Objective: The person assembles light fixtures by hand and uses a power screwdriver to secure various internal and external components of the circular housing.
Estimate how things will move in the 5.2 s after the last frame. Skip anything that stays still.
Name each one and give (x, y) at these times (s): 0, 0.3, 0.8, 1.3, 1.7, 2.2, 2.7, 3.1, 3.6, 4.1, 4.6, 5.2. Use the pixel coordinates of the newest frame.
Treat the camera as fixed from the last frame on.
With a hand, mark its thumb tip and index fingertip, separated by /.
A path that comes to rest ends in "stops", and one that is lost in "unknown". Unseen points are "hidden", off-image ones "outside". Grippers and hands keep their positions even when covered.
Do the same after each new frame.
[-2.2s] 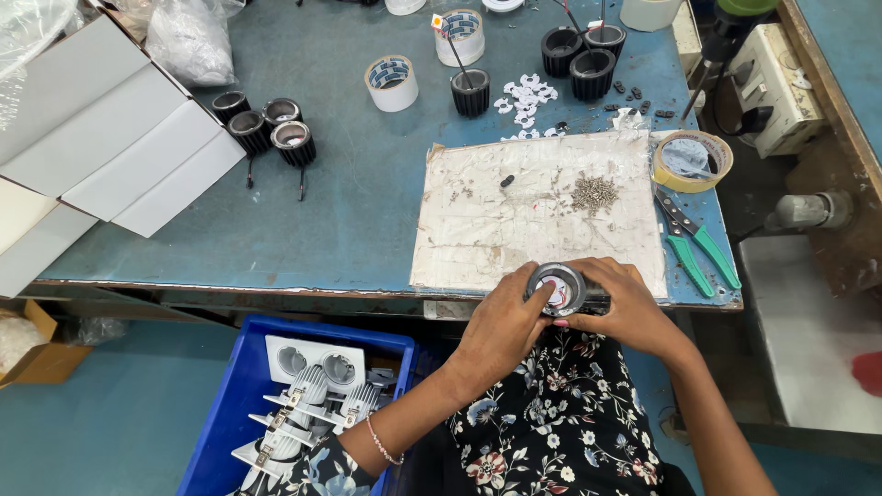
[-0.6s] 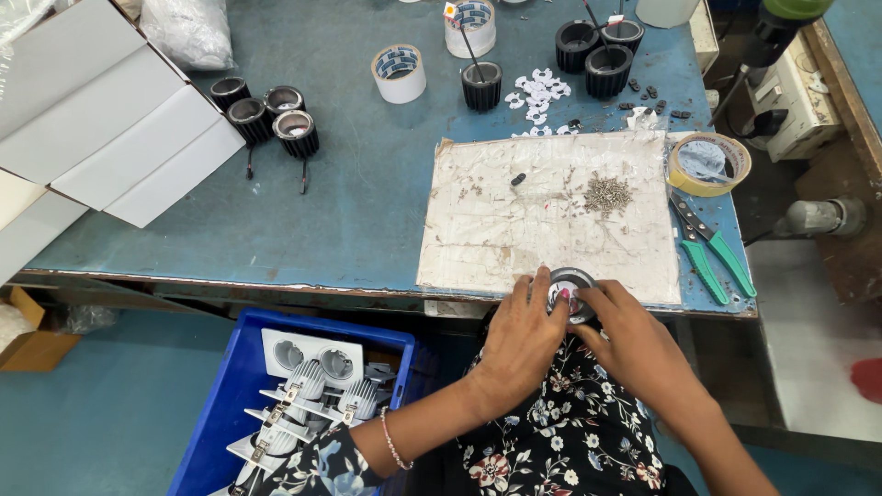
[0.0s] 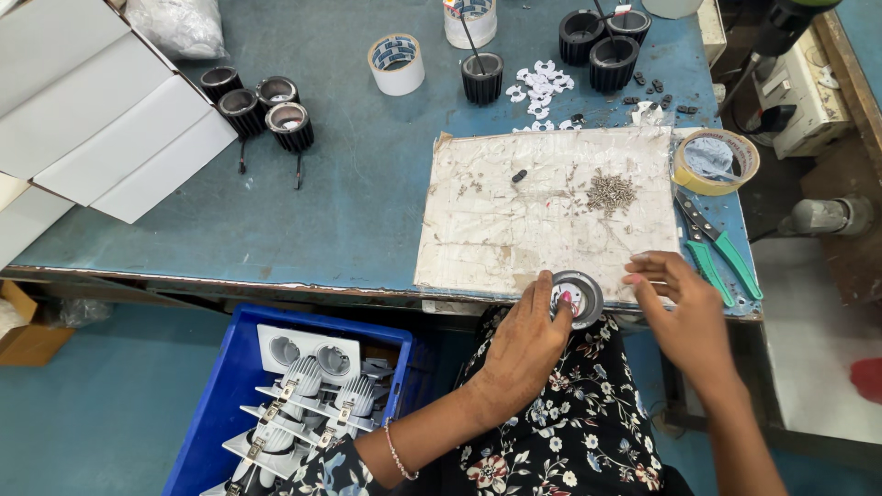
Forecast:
green electric screwdriver: (788, 17) (788, 17) (788, 17) (788, 17) (788, 17) (788, 17) (788, 17) (788, 17) outside outside outside (569, 268)
right hand: (636, 279)/(638, 257) (597, 286)/(590, 277) (530, 207)/(523, 197) (485, 183)/(488, 178) (557, 177)/(554, 169) (694, 127)/(698, 127) (697, 111)/(704, 108) (700, 115)/(723, 111) (692, 150)/(721, 142) (690, 163)/(716, 146) outside (840, 208)/(741, 191)

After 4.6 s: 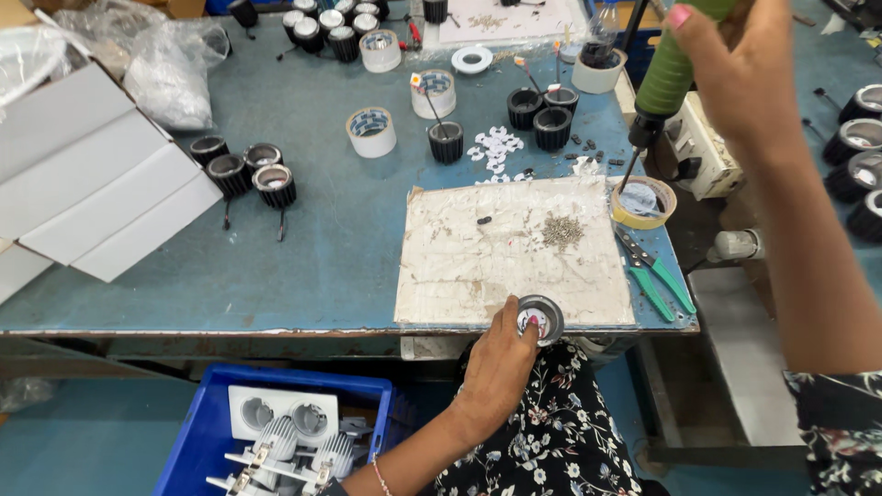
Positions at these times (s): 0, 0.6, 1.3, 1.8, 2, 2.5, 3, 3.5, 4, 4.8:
black finned round light housing with cable: (537, 320) (541, 318) (541, 317) (541, 317) (540, 317) (533, 275) stops
green electric screwdriver: (675, 62) (626, 210) (575, 210) (579, 201) (587, 192) (731, 237) (746, 270) (756, 255) (782, 244) (683, 281)
left hand: (524, 344)/(526, 322) (524, 343)/(527, 317) (521, 348)/(527, 319) (535, 348)/(532, 323) (539, 347)/(534, 321) (540, 309)/(525, 294) (467, 231)/(462, 220) (455, 213)/(449, 214) (518, 287)/(519, 281) (565, 369)/(559, 331)
right hand: (680, 22)/outside (703, 203)/(651, 204) (626, 219)/(602, 218) (598, 224)/(590, 216) (615, 207)/(595, 204) (827, 188)/(763, 211) (798, 207)/(778, 231) (841, 216)/(752, 234) outside/(770, 227) (802, 279)/(699, 233)

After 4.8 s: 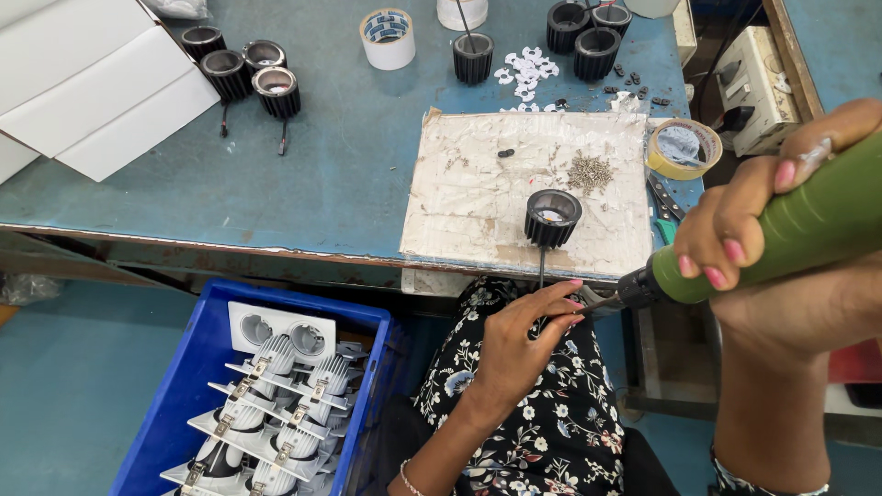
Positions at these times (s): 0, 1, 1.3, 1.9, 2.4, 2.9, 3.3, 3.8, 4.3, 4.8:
black finned round light housing with cable: (551, 218) (551, 218) (552, 217) (541, 201) (546, 234) (546, 252) stops
green electric screwdriver: (788, 227) (779, 236) (778, 235) (789, 242) (786, 233) (732, 193) (686, 175) (670, 177) (661, 177) (661, 168)
left hand: (574, 319)/(575, 280) (542, 291)/(527, 239) (583, 239)/(523, 180) (556, 225)/(526, 152) (530, 264)/(547, 193) (557, 287)/(537, 237) (548, 283)/(537, 247) (542, 280)/(527, 253) (528, 277)/(522, 257) (533, 273)/(522, 257)
right hand: outside/(778, 180) outside/(814, 201) (847, 186)/(824, 233) (862, 198)/(854, 239) (870, 197)/(855, 238) (828, 165)/(762, 186) (780, 156)/(693, 159) (760, 168)/(677, 158) (750, 170)/(670, 163) (736, 157)/(665, 153)

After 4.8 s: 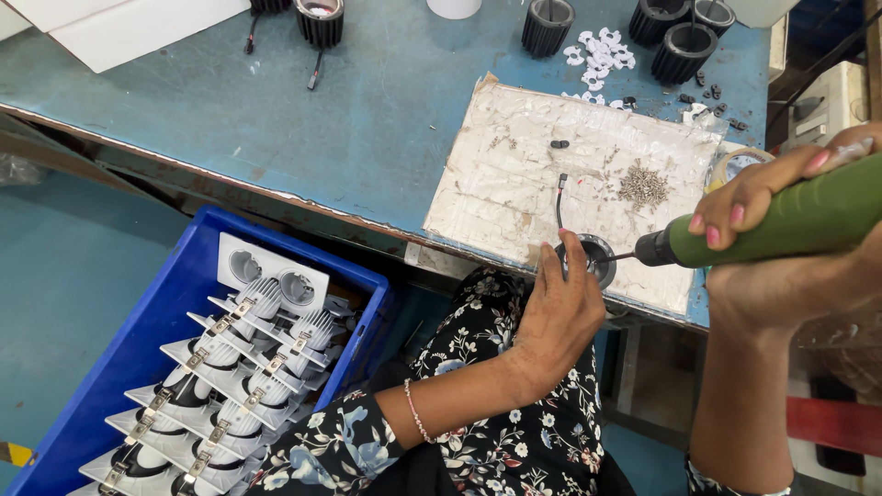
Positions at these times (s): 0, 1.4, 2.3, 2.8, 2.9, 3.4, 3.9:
green electric screwdriver: (786, 220) (763, 183) (766, 187) (725, 210) (721, 211) (730, 223) (724, 222)
left hand: (573, 288)/(564, 268) (573, 291)/(567, 269) (597, 305)/(569, 235) (587, 297)/(570, 231) stops
right hand: outside/(790, 203) (819, 203)/(736, 169) (832, 192)/(754, 169) (820, 217)/(736, 191) (818, 213)/(732, 192) (813, 177)/(768, 177) (792, 183)/(773, 183)

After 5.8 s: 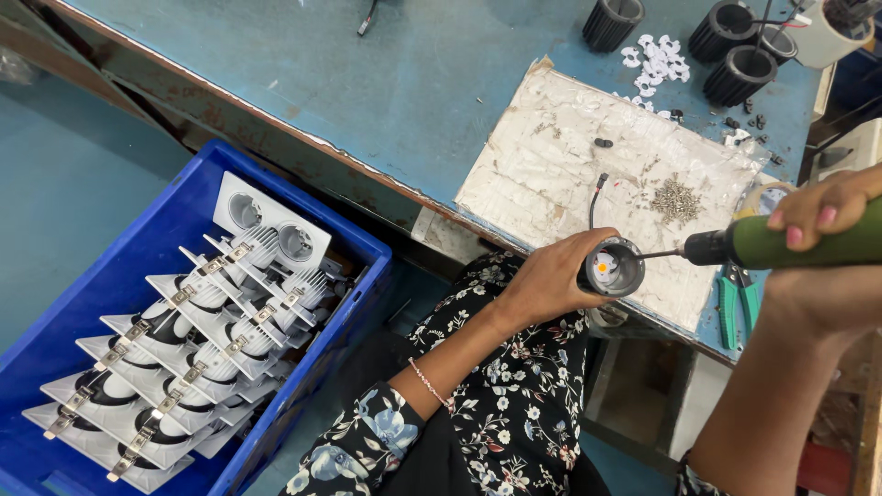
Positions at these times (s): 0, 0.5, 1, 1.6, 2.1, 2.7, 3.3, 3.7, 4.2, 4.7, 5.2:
black finned round light housing with cable: (611, 267) (610, 271) (609, 271) (607, 273) (608, 270) (620, 289) (650, 316) (632, 310) (640, 263) (617, 243) (613, 239)
green electric screwdriver: (799, 237) (799, 271) (789, 272) (805, 254) (829, 230) outside stops
left hand: (616, 300)/(612, 234) (605, 301)/(616, 234) (606, 303)/(615, 236) (604, 305)/(615, 237) (610, 301)/(612, 235) (625, 317)/(639, 254) (652, 348)/(684, 283) (618, 307)/(650, 277) (628, 296)/(616, 227) (609, 278)/(623, 201) (611, 275)/(621, 203)
right hand: outside/(856, 213) outside/(842, 259) outside/(795, 251) outside/(744, 240) outside/(752, 231) (880, 351)/outside (651, 313)/(661, 285) (644, 313)/(654, 280) (630, 293)/(675, 250) (618, 290)/(642, 241) (642, 243)/(645, 231)

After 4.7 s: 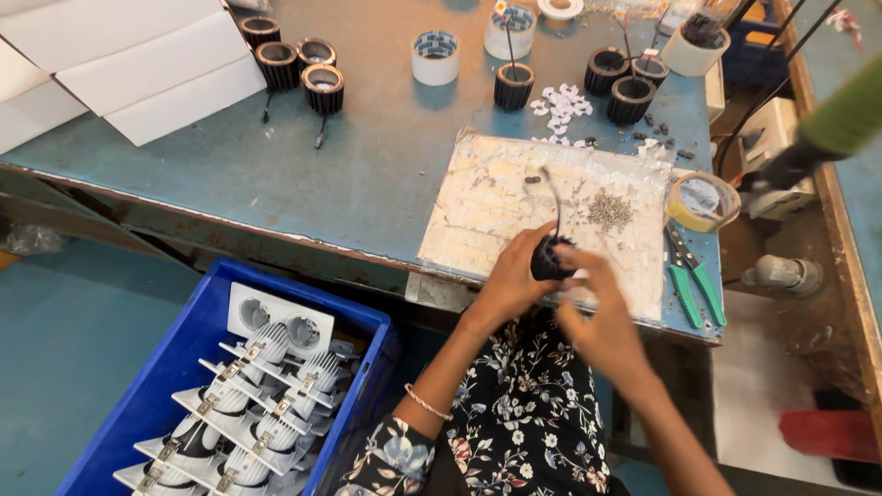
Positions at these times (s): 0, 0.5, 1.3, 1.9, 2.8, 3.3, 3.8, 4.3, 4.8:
small black plastic cable clamp: (532, 179) (532, 179) (532, 179) (532, 179) (532, 179) (539, 183) (572, 244) stops
left hand: (564, 291)/(553, 223) (561, 287)/(549, 225) (557, 285)/(564, 245) (563, 283)/(568, 244) (568, 288)/(572, 253) (564, 285)/(569, 253) (563, 285)/(565, 257) (557, 285)/(564, 255) (556, 254)/(565, 238)
right hand: (563, 298)/(565, 251) (573, 253)/(573, 242) (570, 280)/(574, 267) (572, 288)/(572, 268) (565, 190)/(559, 180) (544, 190)/(547, 183) (579, 256)/(582, 243) (577, 261)/(578, 250) (581, 263)/(575, 253)

